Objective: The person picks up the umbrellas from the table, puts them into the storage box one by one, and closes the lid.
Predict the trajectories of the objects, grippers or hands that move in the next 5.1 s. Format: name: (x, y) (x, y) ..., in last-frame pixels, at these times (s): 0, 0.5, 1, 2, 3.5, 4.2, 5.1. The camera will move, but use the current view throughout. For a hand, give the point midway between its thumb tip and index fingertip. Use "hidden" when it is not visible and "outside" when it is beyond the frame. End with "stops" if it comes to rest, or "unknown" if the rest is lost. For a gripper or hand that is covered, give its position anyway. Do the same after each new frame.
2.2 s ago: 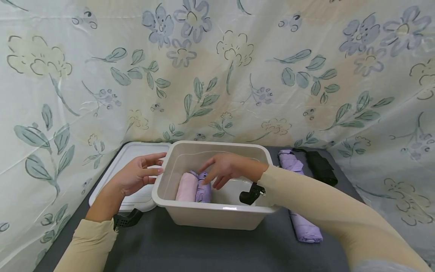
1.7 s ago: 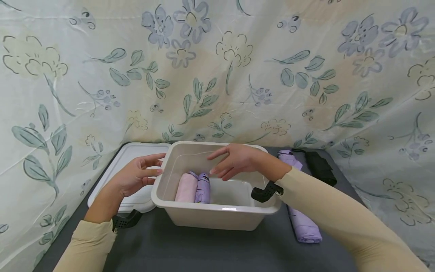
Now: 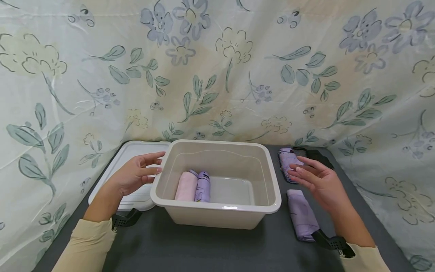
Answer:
light purple folded umbrella: (302, 215) (302, 215) (302, 215) (302, 215) (298, 212) (298, 208) (293, 211)
right hand: (300, 165) (303, 183) (304, 196) (302, 206) (297, 208) (296, 207) (294, 205)

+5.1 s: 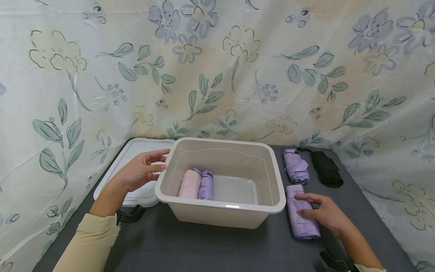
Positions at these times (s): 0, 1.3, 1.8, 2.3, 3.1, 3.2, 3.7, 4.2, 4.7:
light purple folded umbrella: (302, 212) (302, 180) (296, 168) (277, 162) (243, 162) (239, 164) (228, 176) (218, 181) (213, 183)
right hand: (298, 206) (303, 173) (295, 159) (275, 154) (240, 154) (237, 156) (224, 170) (215, 176) (211, 179)

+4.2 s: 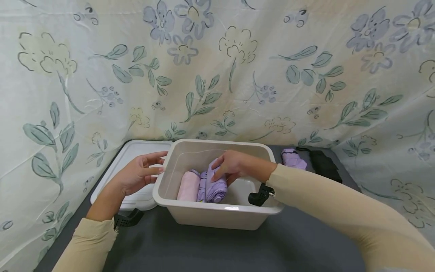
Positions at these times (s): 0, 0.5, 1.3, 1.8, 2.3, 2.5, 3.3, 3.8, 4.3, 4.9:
right hand: (213, 177) (208, 180) (212, 185) (218, 179) (227, 167) (232, 161) (260, 144) (292, 134) (323, 137) (328, 149)

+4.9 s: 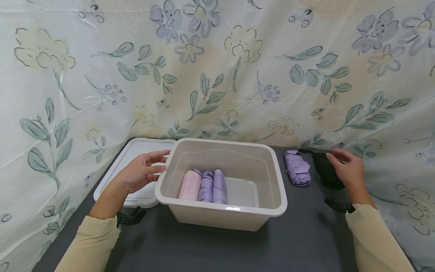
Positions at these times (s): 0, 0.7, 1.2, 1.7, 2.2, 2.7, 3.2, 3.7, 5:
right hand: (332, 152) (333, 162) stops

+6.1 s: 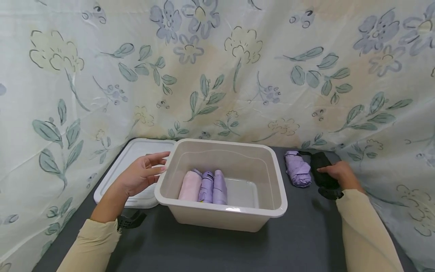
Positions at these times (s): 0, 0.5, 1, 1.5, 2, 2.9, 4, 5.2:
black folded umbrella: (324, 171) (326, 174) (326, 174) (324, 174) (319, 170) (310, 161) (290, 150) (249, 161)
right hand: (333, 169) (334, 172) (334, 170) (332, 167) (320, 159) (310, 153) (287, 141) (245, 152)

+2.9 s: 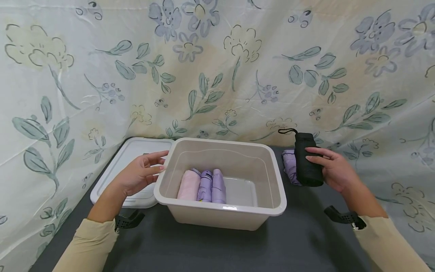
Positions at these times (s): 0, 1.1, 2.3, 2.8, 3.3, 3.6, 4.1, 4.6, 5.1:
black folded umbrella: (309, 159) (288, 149) (249, 160) (243, 166) (234, 175) (232, 177) (229, 181) (233, 186) (232, 186)
right hand: (308, 152) (286, 140) (244, 151) (238, 158) (227, 169) (225, 172) (224, 176) (228, 180) (227, 175)

